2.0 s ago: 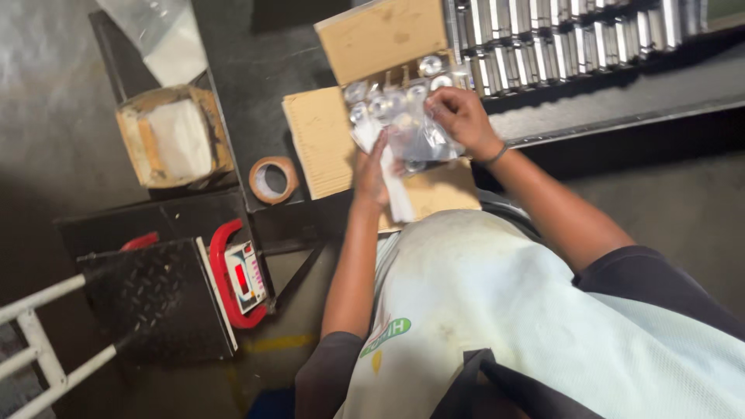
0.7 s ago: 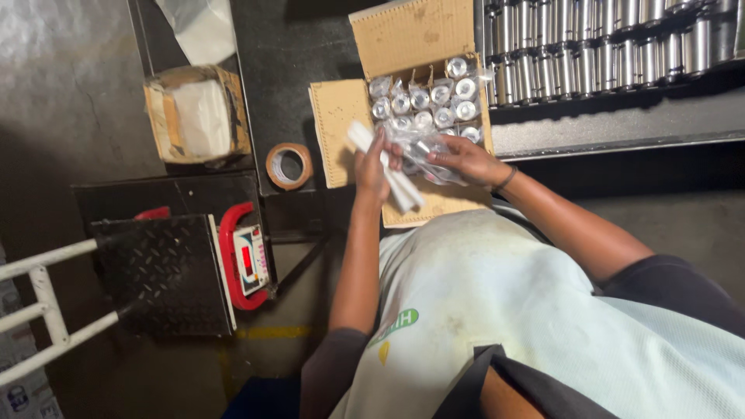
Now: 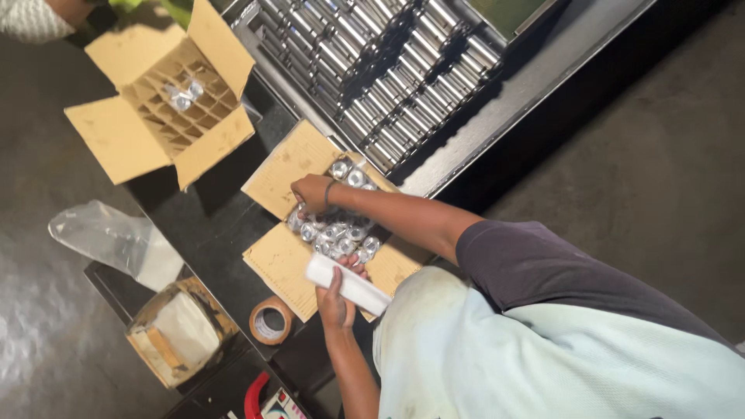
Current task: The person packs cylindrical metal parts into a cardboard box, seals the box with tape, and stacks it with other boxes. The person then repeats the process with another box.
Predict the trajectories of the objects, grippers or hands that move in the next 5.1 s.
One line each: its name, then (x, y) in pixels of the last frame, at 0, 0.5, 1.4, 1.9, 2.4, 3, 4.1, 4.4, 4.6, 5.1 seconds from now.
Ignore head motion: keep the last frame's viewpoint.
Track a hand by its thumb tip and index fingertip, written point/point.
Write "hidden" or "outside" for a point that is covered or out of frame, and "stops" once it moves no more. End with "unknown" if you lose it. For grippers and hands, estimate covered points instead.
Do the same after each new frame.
white bundle of plastic bags: (348, 286) (341, 274) (328, 244) (357, 246) (329, 284) (338, 294) (321, 247) (324, 248) (325, 248) (345, 248)
steel cylinder: hidden hidden (431, 21) (350, 213) (339, 217) (317, 190) hidden hidden hidden hidden
steel cylinder: hidden hidden hidden hidden hidden hidden hidden (438, 16) (422, 38) (346, 208)
small clear plastic bag: hidden (347, 236) (357, 223) (314, 216) (320, 224) (317, 192) hidden hidden hidden hidden
small clear plastic bag: hidden hidden hidden hidden hidden hidden (350, 230) (353, 229) (355, 225) (311, 205)
left hand: (336, 269)/(339, 260) (324, 248)/(327, 237) (341, 228)/(341, 244) (359, 239)/(357, 235) (304, 262)/(313, 264) (321, 273)/(325, 268) (335, 240)/(331, 247) (339, 234)/(339, 245) (338, 232)/(340, 243) (352, 234)/(353, 236)
right hand: (293, 217)/(296, 198) (340, 217)/(346, 219) (429, 41)/(445, 30) (369, 209)/(367, 218) (340, 230)/(329, 210) (312, 198)/(314, 176) (392, 98)/(399, 65) (424, 47)/(434, 24) (414, 57)/(433, 57) (363, 214)/(362, 215)

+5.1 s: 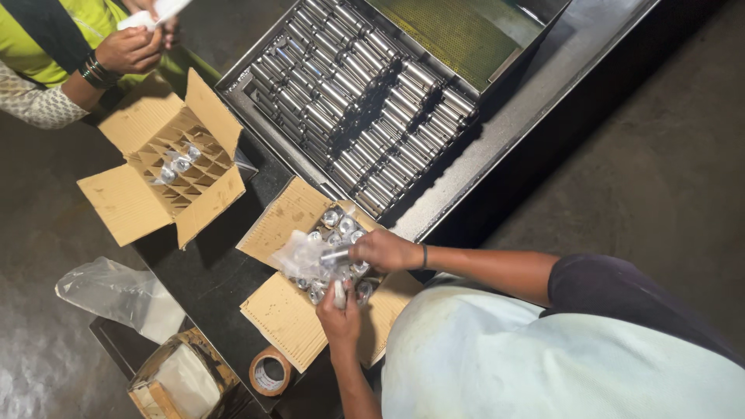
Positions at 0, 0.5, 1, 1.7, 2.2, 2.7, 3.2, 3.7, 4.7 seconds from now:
white bundle of plastic bags: (340, 294) (333, 337) (343, 343) (341, 315) (345, 275) (327, 294) (328, 286) (344, 301) (326, 337)
steel cylinder: (339, 255) (374, 290) (380, 270) hidden hidden hidden hidden hidden hidden
steel cylinder: hidden hidden hidden hidden hidden (424, 110) (373, 251) (369, 256) hidden
small clear plastic bag: (305, 255) (371, 295) (358, 280) hidden hidden hidden hidden hidden hidden
small clear plastic bag: hidden hidden hidden hidden (362, 265) (347, 270) (343, 255) (368, 278) hidden
left hand: (346, 281)/(347, 282) (321, 304)/(323, 306) (324, 318)/(329, 324) (337, 294)/(336, 283) (356, 273)/(350, 275) (339, 286)/(334, 291) (344, 276)/(346, 277) (345, 279)/(349, 282) (337, 327)/(340, 331)
right hand: (355, 260)/(355, 261) (369, 283)/(359, 279) (383, 279)/(370, 257) (376, 286)/(360, 269) (377, 274)/(362, 251) (406, 126)/(411, 102) (385, 222)/(382, 239) (368, 257)/(352, 253) (341, 252)/(341, 236)

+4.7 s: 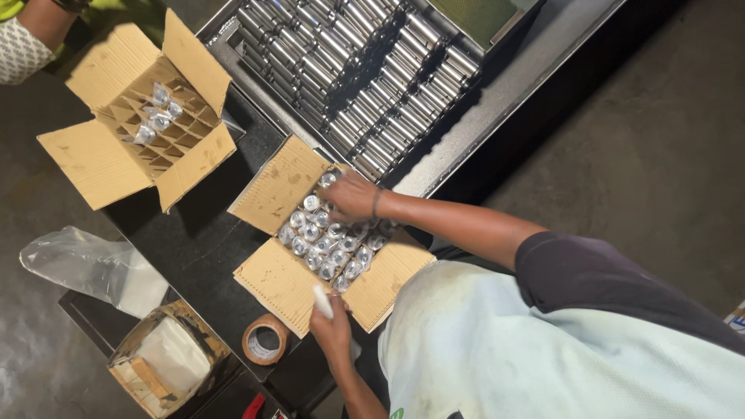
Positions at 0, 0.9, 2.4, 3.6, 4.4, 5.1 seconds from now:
white bundle of plastic bags: (324, 303) (344, 303) (340, 231) (340, 273) (333, 326) (352, 317)
steel cylinder: hidden hidden (464, 62) (369, 252) (315, 196) hidden
small clear plastic bag: hidden hidden (359, 212) (357, 246) (311, 191) hidden
left hand: (335, 292)/(337, 296) (361, 302)/(357, 291) (349, 218)/(348, 229) (320, 248)/(327, 251) (313, 298)/(318, 300) (357, 308)/(350, 308)
right hand: (336, 218)/(337, 202) (420, 259)/(409, 237) (447, 81)/(463, 53) (364, 248)/(356, 238) (319, 196)/(329, 188) (349, 221)/(333, 195)

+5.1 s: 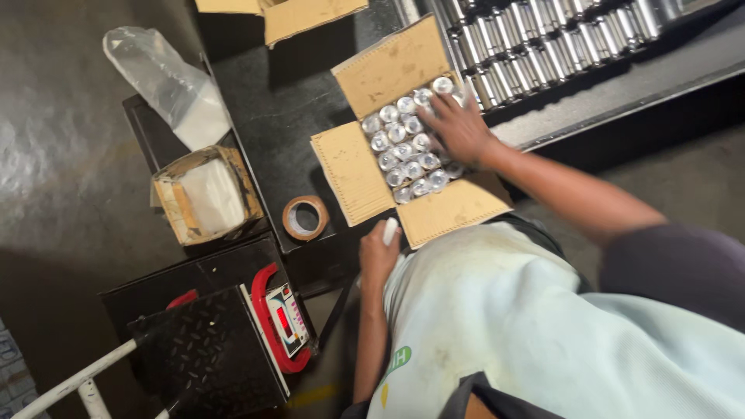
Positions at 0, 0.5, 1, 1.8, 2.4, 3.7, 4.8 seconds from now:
cardboard box with white outside: (416, 142) (422, 140) (406, 180) (410, 192) (408, 188) (405, 186) (412, 189)
white bundle of plastic bags: (390, 233) (392, 219) (328, 192) (372, 204) (379, 187) (381, 220) (399, 219)
brown tape roll: (305, 218) (305, 218) (305, 218) (305, 218) (305, 218) (423, 175) (407, 130)
left hand: (399, 227)/(391, 224) (401, 199)/(398, 196) (364, 198)/(309, 177) (400, 187)/(393, 160) (399, 173)/(381, 155) (426, 199)/(419, 189) (435, 195)/(406, 191)
right hand: (426, 142)/(422, 109) (496, 170)/(491, 172) (435, 155)/(456, 102) (434, 234)/(425, 186) (403, 145)/(405, 129) (435, 196)/(435, 178) (393, 150)/(392, 139)

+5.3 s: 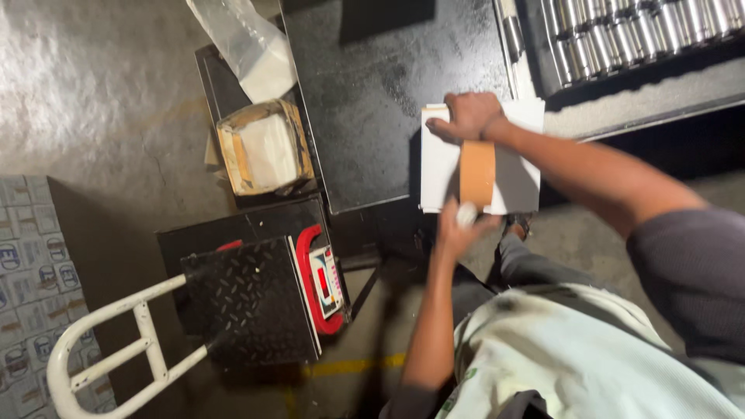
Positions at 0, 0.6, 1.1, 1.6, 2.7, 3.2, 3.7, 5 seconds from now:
cardboard box with white outside: (481, 156) (482, 155) (482, 155) (482, 155) (393, 233) (275, 291) (268, 303) outside
white bundle of plastic bags: (466, 214) (447, 217) (434, 219) (391, 261) hidden (299, 344) (251, 371) (728, 347)
brown tape roll: (476, 173) (474, 204) (472, 225) (380, 187) (363, 158) (363, 158) (363, 158) hidden
left hand: (498, 222)/(473, 210) (477, 214)/(468, 212) (447, 220)/(440, 221) (389, 233)/(393, 233) (393, 287)/(384, 285) (295, 329)/(295, 325) (238, 358)/(235, 352) (728, 364)/(704, 357)
right hand: (427, 123)/(448, 113) (443, 202)/(447, 193) (445, 222)/(456, 214) (368, 216)/(374, 201) (374, 161)/(372, 176) (259, 209)/(269, 215) (246, 216)/(250, 223) outside

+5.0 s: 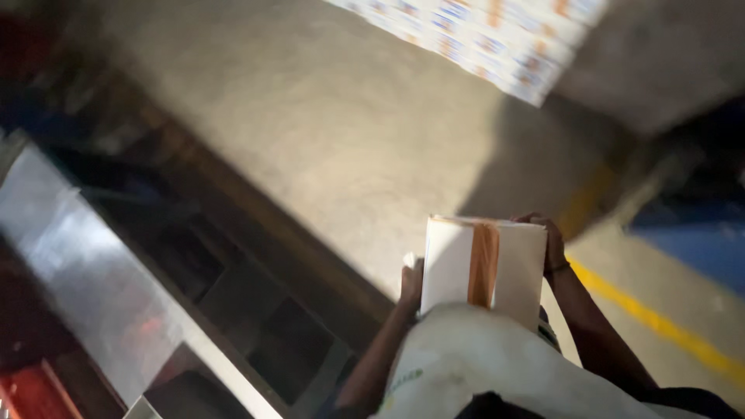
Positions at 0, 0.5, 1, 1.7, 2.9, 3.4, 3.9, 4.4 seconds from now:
cardboard box with white outside: (483, 268) (379, 118) (290, 8) outside hidden hidden hidden hidden
white bundle of plastic bags: (410, 261) (338, 157) (266, 59) outside outside outside outside hidden
left hand: (420, 257)/(427, 257) (350, 147)/(360, 143) (268, 43)/(280, 49) outside outside outside (372, 7)/(372, 1) (456, 70)/(457, 57)
right hand: (533, 213)/(514, 214) (391, 60)/(382, 71) outside outside outside outside (281, 98)/(280, 99) (395, 164)/(395, 175)

